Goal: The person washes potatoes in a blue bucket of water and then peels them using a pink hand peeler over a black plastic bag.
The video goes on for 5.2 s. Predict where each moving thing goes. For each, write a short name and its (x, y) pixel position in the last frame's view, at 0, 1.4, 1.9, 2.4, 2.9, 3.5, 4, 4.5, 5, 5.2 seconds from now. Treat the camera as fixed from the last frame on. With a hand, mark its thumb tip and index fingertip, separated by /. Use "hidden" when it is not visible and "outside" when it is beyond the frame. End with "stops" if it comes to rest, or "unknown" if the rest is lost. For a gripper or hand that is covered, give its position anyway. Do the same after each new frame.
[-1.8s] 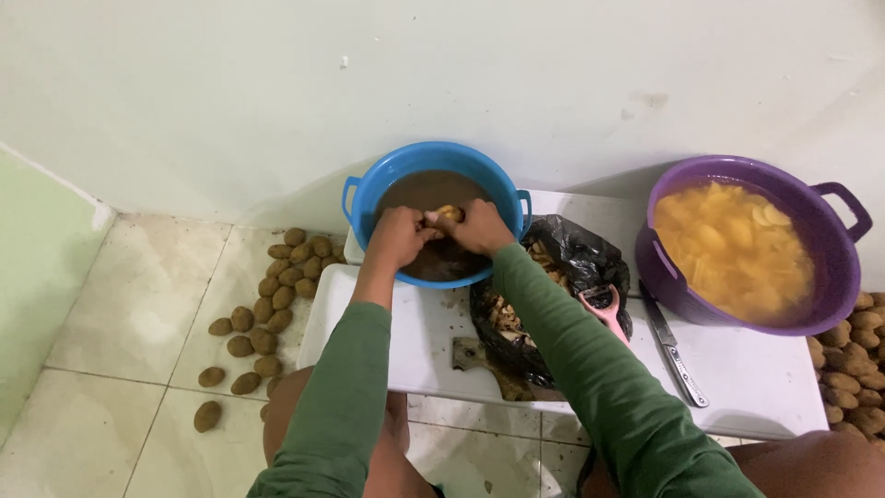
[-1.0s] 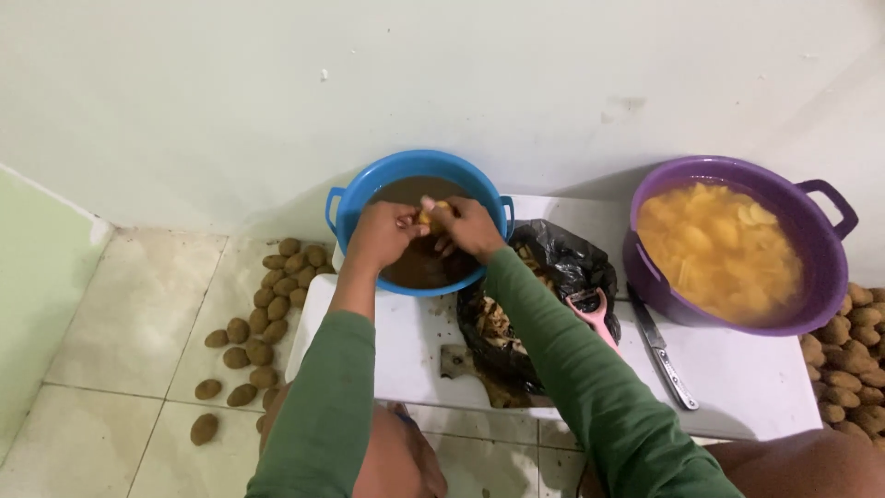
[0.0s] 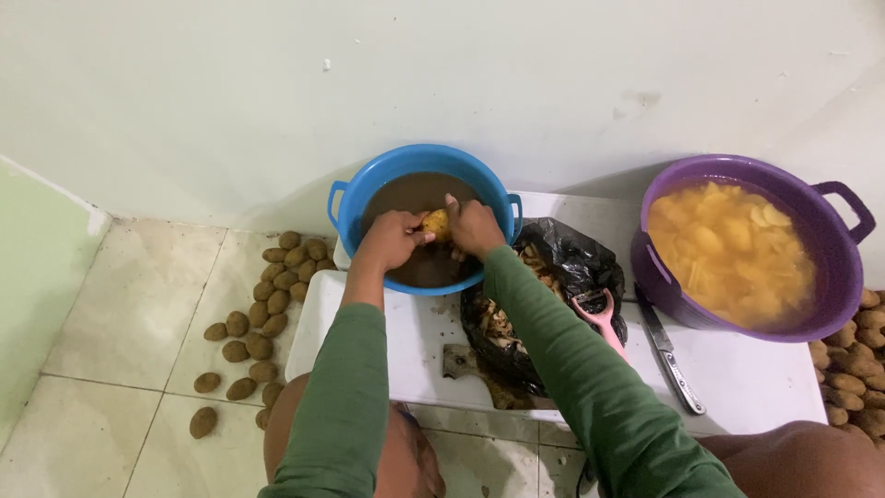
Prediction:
left hand: (430, 235)/(425, 223) (421, 248)/(420, 227) (428, 225)/(426, 226) (424, 221)/(425, 222) (429, 220)/(426, 214) (437, 257)/(442, 222) (440, 258)/(432, 211) (433, 241)/(434, 209) (419, 241)/(424, 212) (416, 247)/(420, 221)
right hand: (444, 199)/(449, 235) (436, 236)/(434, 219) (432, 245)/(432, 214) (427, 245)/(431, 217) (421, 248)/(428, 213) (435, 211)/(441, 222) (432, 210)/(438, 224) (445, 200)/(443, 224) (433, 211)/(442, 236) (435, 219)/(454, 242)

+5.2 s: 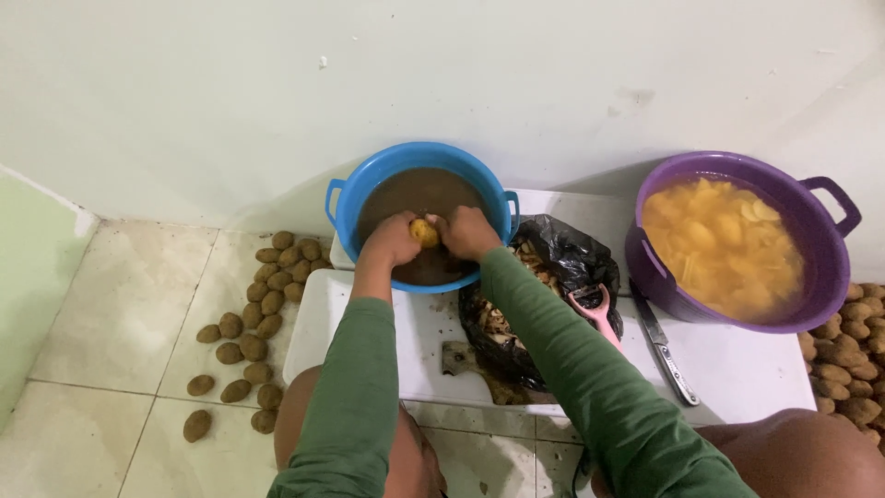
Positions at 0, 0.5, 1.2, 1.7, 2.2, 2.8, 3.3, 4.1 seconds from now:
yellow-brown potato: (423, 232) (419, 236) (423, 241) (426, 233) (425, 232) (426, 233) (425, 235) (429, 204)
left hand: (412, 246)/(416, 221) (417, 256)/(419, 236) (431, 265)/(417, 238) (433, 255)/(414, 228) (424, 259)/(419, 225) (422, 256)/(422, 222) (411, 251)/(412, 237) (431, 223)/(420, 208)
right hand: (432, 219)/(451, 241) (429, 236)/(442, 248) (427, 219)/(439, 236) (431, 213)/(436, 220) (435, 214)/(435, 218) (430, 216)/(432, 215) (427, 216)/(436, 226) (434, 211)/(432, 234)

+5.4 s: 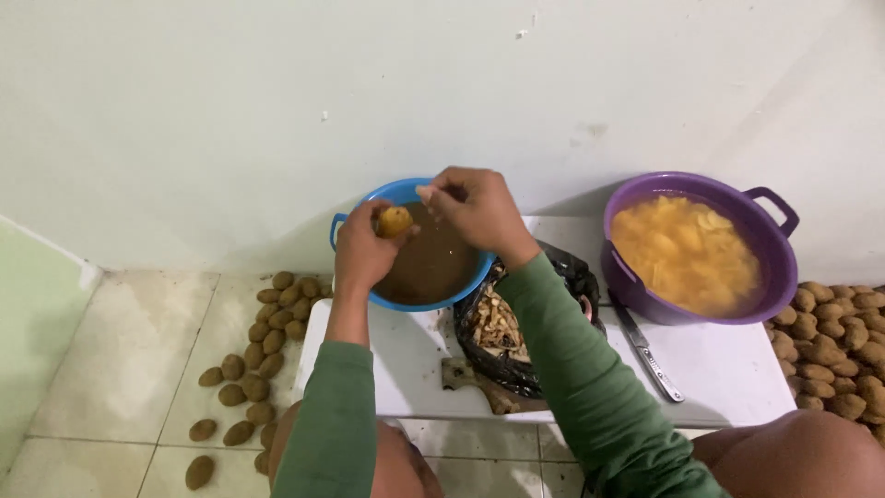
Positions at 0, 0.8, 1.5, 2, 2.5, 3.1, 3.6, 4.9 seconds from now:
yellow-brown potato: (394, 221) (415, 226) (468, 208) (467, 207) (464, 220) (440, 234) (372, 210) (478, 280)
pink hand peeler: (586, 307) (586, 307) (586, 307) (586, 307) (586, 307) (586, 307) (586, 307) (612, 275)
left hand: (412, 235)/(391, 212) (420, 240)/(416, 212) (394, 197)/(402, 191) (416, 224)/(420, 216) (401, 222)/(396, 212) (398, 226)/(399, 216) (405, 224)/(377, 206) (481, 276)/(482, 252)
right hand: (430, 194)/(427, 199) (453, 202)/(452, 199) (459, 207)/(464, 193) (461, 218)/(463, 203) (450, 221)/(456, 230) (438, 232)/(440, 233) (532, 262)/(543, 250) (640, 315)/(619, 277)

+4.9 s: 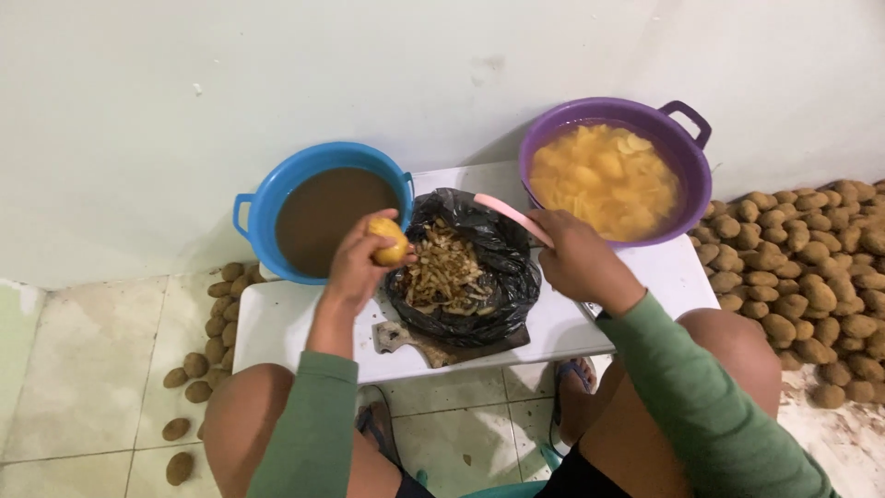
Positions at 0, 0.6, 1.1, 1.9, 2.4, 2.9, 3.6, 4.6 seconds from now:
yellow-brown potato: (386, 241) (431, 229) (410, 235) (444, 221) (428, 235) (404, 236) (421, 244) (437, 238)
pink hand peeler: (514, 216) (456, 220) (472, 216) (456, 229) (444, 232) (459, 237) (488, 236) (456, 222)
left hand: (385, 237)/(389, 212) (414, 211)/(434, 198) (397, 231)/(411, 209) (446, 237)/(443, 205) (397, 220)/(428, 207) (432, 221)/(429, 223) (444, 238)/(436, 237) (413, 218)/(440, 224)
right hand: (544, 252)/(524, 216) (478, 247)/(475, 207) (485, 249)/(484, 207) (476, 258)/(463, 215) (471, 264)/(454, 223) (491, 264)/(462, 237) (514, 258)/(492, 236) (478, 252)/(470, 216)

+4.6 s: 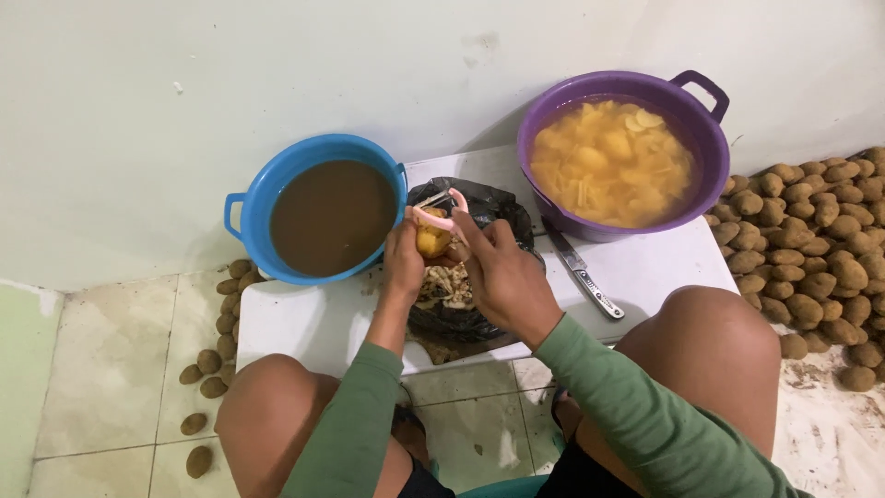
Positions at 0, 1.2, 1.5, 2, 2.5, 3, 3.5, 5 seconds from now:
yellow-brown potato: (431, 234) (418, 226) (418, 226) (418, 224) (417, 224) (413, 222) (407, 220) (404, 220)
pink hand peeler: (447, 219) (424, 233) (425, 232) (425, 232) (424, 233) (422, 234) (418, 240) (418, 241)
left hand: (405, 214)/(435, 218) (399, 227)/(397, 208) (390, 224)/(408, 210) (379, 212)/(422, 235) (381, 213)/(423, 236) (374, 210)/(413, 233) (372, 210)/(402, 218) (377, 194)/(413, 206)
right hand: (470, 249)/(460, 211) (450, 273)/(436, 229) (450, 274)/(436, 229) (448, 273)/(436, 228) (447, 277)/(435, 230) (446, 278)/(435, 231) (441, 284)/(431, 236) (444, 285)/(432, 237)

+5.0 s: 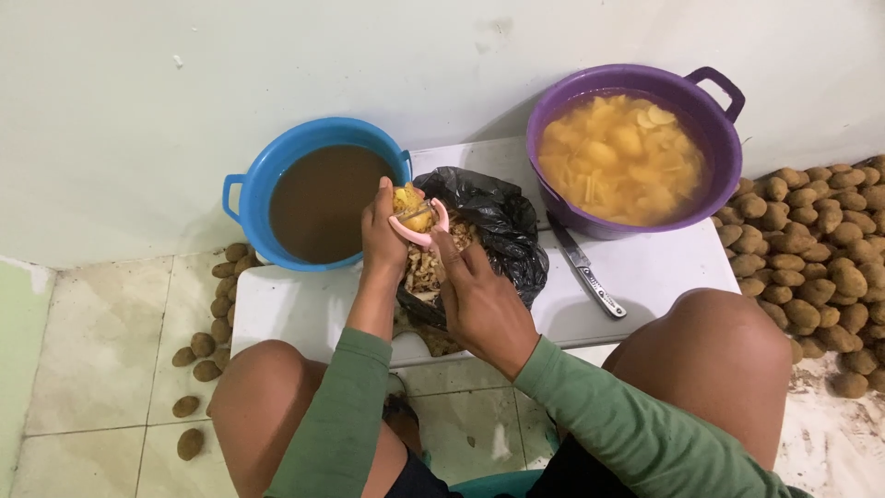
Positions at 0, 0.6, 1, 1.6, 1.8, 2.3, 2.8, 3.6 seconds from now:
yellow-brown potato: (409, 209) (358, 198) (388, 204) (427, 219) (427, 220) (418, 212) (403, 204) (417, 212)
pink hand peeler: (425, 231) (430, 242) (463, 247) (446, 209) (441, 214) (435, 221) (427, 229) (448, 218)
left hand: (383, 181)/(419, 195) (321, 172)/(366, 184) (361, 172)/(397, 178) (396, 190)/(430, 198) (399, 189)/(439, 197) (389, 186)/(428, 199) (372, 178)/(412, 192) (389, 184)/(421, 195)
right hand: (449, 277)/(438, 227) (452, 290)/(441, 243) (493, 278)/(473, 239) (476, 248)/(464, 202) (468, 255)/(454, 211) (460, 265)/(447, 222) (455, 272)/(441, 226) (472, 256)/(459, 218)

